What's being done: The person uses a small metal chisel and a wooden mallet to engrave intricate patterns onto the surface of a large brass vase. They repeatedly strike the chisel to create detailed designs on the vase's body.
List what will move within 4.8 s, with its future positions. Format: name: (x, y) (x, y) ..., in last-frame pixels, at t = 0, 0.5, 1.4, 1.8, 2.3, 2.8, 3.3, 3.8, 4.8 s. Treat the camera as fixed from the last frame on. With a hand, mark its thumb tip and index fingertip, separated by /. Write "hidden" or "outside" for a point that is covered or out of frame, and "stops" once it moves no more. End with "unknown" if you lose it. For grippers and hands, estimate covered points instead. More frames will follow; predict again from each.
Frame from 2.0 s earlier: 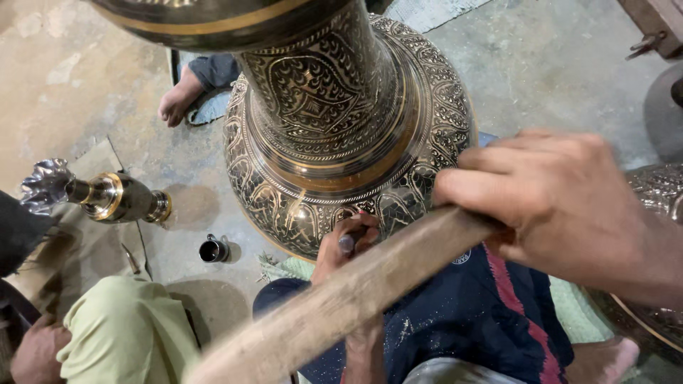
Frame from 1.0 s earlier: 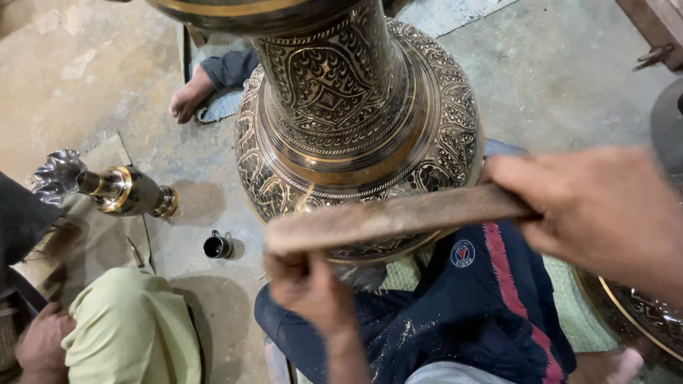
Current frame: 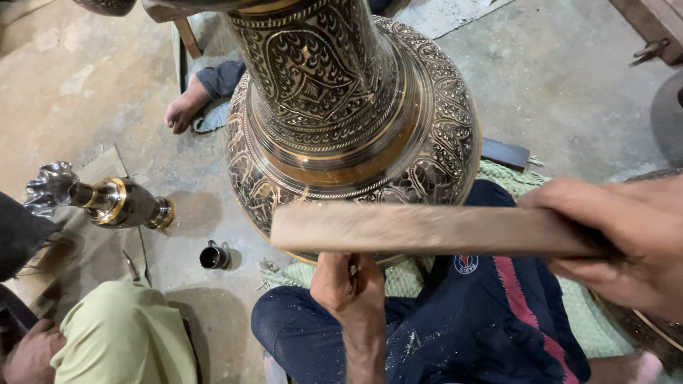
wooden mallet stick: (438, 230) (349, 275) (375, 260) (342, 311) (347, 304) (355, 295) (377, 265) (391, 255) (394, 258)
small metal chisel: (353, 267) (344, 232) (360, 219) (350, 246) (353, 245) (356, 239) (361, 221) (361, 220) (367, 220)
left hand: (358, 237)/(353, 230) (372, 238)/(353, 218) (375, 245)/(360, 226) (381, 247)/(355, 226) (356, 246)/(356, 223) (376, 242)/(370, 222) (378, 255)/(355, 240) (375, 247)/(359, 230) (381, 243)/(368, 229)
right hand: (542, 250)/(524, 204) (504, 246)/(477, 208) (496, 238)/(481, 204) (498, 240)/(478, 207) (487, 229)/(479, 204) (480, 239)/(466, 198) (497, 251)/(484, 219) (496, 238)/(482, 209) (484, 230)/(475, 202)

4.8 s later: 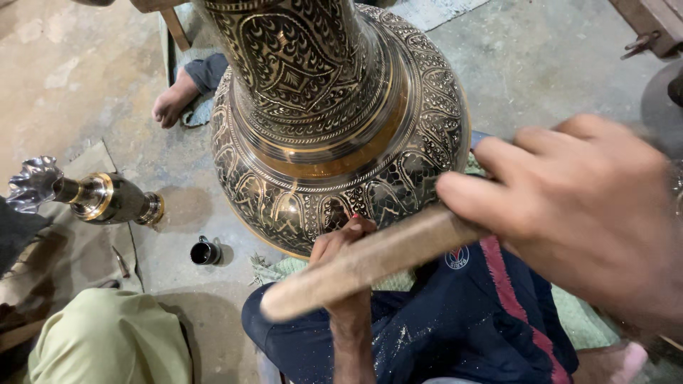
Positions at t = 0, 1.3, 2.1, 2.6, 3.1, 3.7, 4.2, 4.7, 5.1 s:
wooden mallet stick: (379, 256) (518, 188) (451, 188) (417, 223) (428, 225) (421, 226) (467, 194) (440, 201) (424, 233)
small metal chisel: (354, 218) (366, 211) (366, 218) hidden hidden hidden (375, 223) (368, 229) (358, 211)
left hand: (368, 242)/(356, 227) (358, 223)/(365, 192) (354, 231)/(364, 200) (346, 234)/(351, 234) (347, 243)/(351, 238) (359, 248)/(362, 213) (350, 238)/(366, 216) (349, 243)/(361, 216) (363, 254)/(361, 216)
right hand: (469, 227)/(460, 199) (549, 265)/(552, 222) (503, 248)/(505, 207) (497, 255)/(490, 215) (500, 253)/(493, 213) (506, 248)/(492, 210) (495, 253)/(500, 218) (496, 254)/(496, 215) (505, 258)/(498, 221)

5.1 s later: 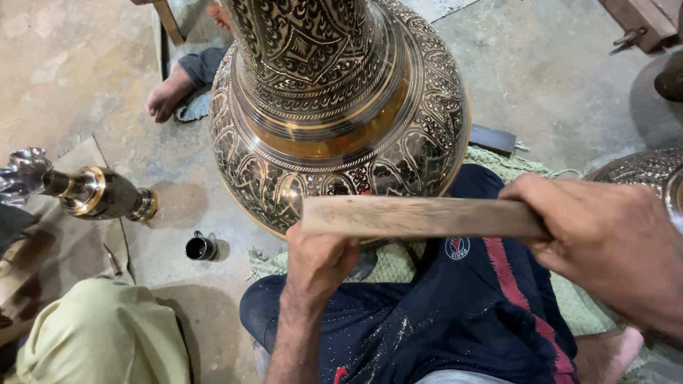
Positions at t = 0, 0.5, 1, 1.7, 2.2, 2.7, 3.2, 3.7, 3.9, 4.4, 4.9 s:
wooden mallet stick: (429, 218) (424, 219) (420, 246) (384, 279) (397, 249) (406, 246) (405, 262) (471, 184) (540, 194) (533, 168) (562, 143)
small metal chisel: (365, 194) (363, 196) (355, 218) (351, 232) (354, 205) (357, 208) (356, 232) (212, 329) (224, 309) (263, 238) (331, 183)
left hand: (370, 237)/(369, 198) (357, 221)/(367, 210) (367, 231)/(362, 211) (356, 221)/(355, 214) (364, 227)/(359, 216) (364, 231)/(358, 216) (365, 227)/(368, 211) (227, 304)/(216, 306) (263, 316)/(256, 314) (282, 240)/(262, 230) (353, 189)/(333, 170)
right hand: (510, 241)/(503, 205) (502, 223)/(506, 194) (523, 218)/(511, 183) (504, 235)/(498, 201) (528, 231)/(505, 194) (527, 234)/(494, 186) (518, 229)/(493, 191) (508, 214)/(499, 194) (495, 225)/(508, 220) (504, 232)/(509, 217) (558, 214)/(557, 187)

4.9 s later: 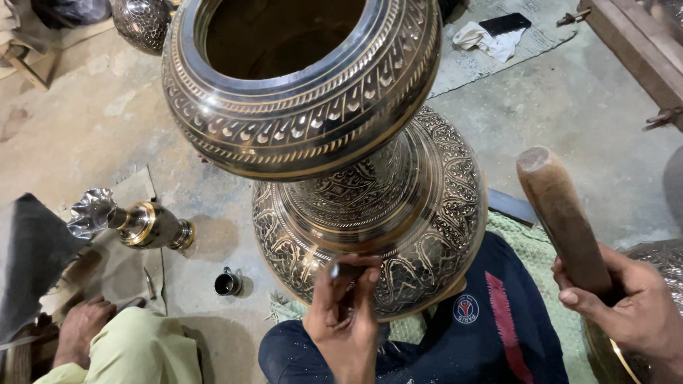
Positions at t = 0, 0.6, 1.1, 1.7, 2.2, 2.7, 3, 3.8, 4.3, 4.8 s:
wooden mallet stick: (566, 226) (547, 229) (512, 255) (469, 268) (454, 284) (452, 284) (470, 313) (486, 251) (446, 275) (446, 272)
small metal chisel: (350, 268) (393, 264) (416, 282) (413, 280) (399, 259) (408, 269) (413, 274) (406, 281) hidden hidden
left hand: (368, 274)/(352, 257) (407, 273)/(406, 260) (404, 286)/(420, 267) (400, 282)/(409, 274) (396, 287)/(403, 276) (392, 287)/(404, 276) (391, 294)/(402, 280) (395, 279)/(405, 267) (392, 292)/(400, 284) (396, 290)/(406, 281)
right hand: (560, 293)/(561, 266) (555, 296)/(562, 270) (533, 312)/(544, 285) (533, 315)/(527, 280) (520, 314)/(522, 289) (523, 311)/(521, 282) (527, 314)/(519, 282) (522, 297)/(528, 264) (525, 305)/(517, 277) (524, 293)/(511, 266)

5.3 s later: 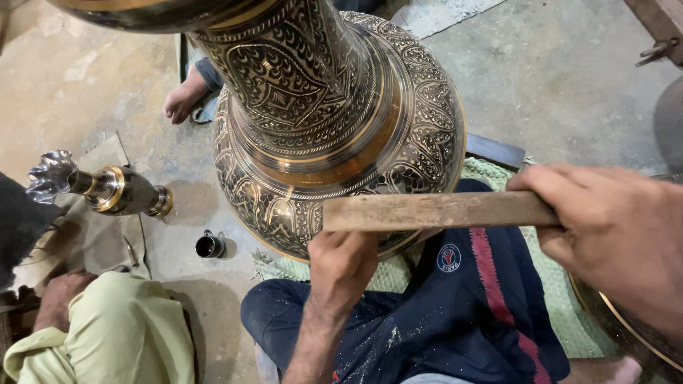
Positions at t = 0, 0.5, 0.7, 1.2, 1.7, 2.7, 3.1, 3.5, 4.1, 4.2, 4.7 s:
wooden mallet stick: (443, 211) (438, 197) (443, 198) (426, 190) (400, 236) (410, 235) (417, 223) (403, 214) stops
left hand: (375, 229)/(380, 217) (364, 228)/(370, 222) (367, 235)/(373, 224) (361, 226)/(368, 213) (368, 231)/(371, 209) (388, 246)/(380, 215) (368, 229)/(375, 211) (369, 224)/(371, 221) (363, 237)/(366, 222) (362, 236)/(371, 222) (369, 237)/(373, 212)
right hand: (533, 216)/(518, 185) (530, 205)/(520, 178) (515, 216)/(502, 188) (520, 199)/(511, 174) (493, 212)/(484, 187) (488, 203)/(487, 190) (504, 205)/(506, 181) (506, 196)/(495, 168) (482, 188)/(480, 177) (481, 188)/(484, 176) (491, 195)/(487, 170)

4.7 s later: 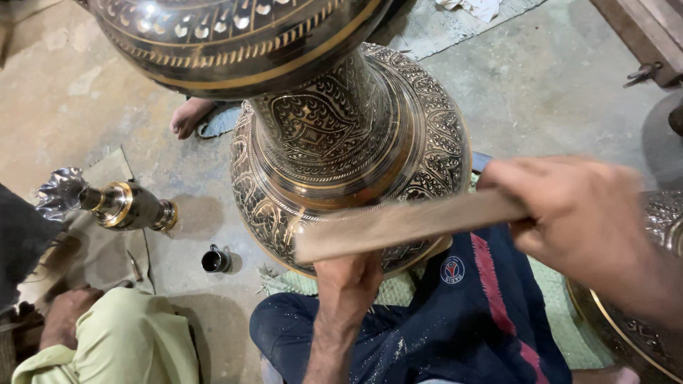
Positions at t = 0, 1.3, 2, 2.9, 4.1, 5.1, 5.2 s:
wooden mallet stick: (414, 224) (408, 206) (340, 292) (352, 290) (508, 183) (501, 238) (480, 231)
small metal chisel: hidden (356, 253) (366, 239) (372, 237) (381, 210) (412, 226) (399, 230)
left hand: (377, 249)/(381, 224) (373, 237)/(367, 230) (385, 255)/(366, 235) (394, 243)/(377, 232) (382, 229)/(378, 203) (394, 241)/(409, 226) (395, 243)/(409, 220)
right hand: (495, 209)/(492, 185) (506, 201)/(496, 171) (492, 261)/(422, 222) (486, 276)/(422, 229) (533, 277)/(533, 228) (516, 284)/(519, 251) (513, 281)/(515, 250)

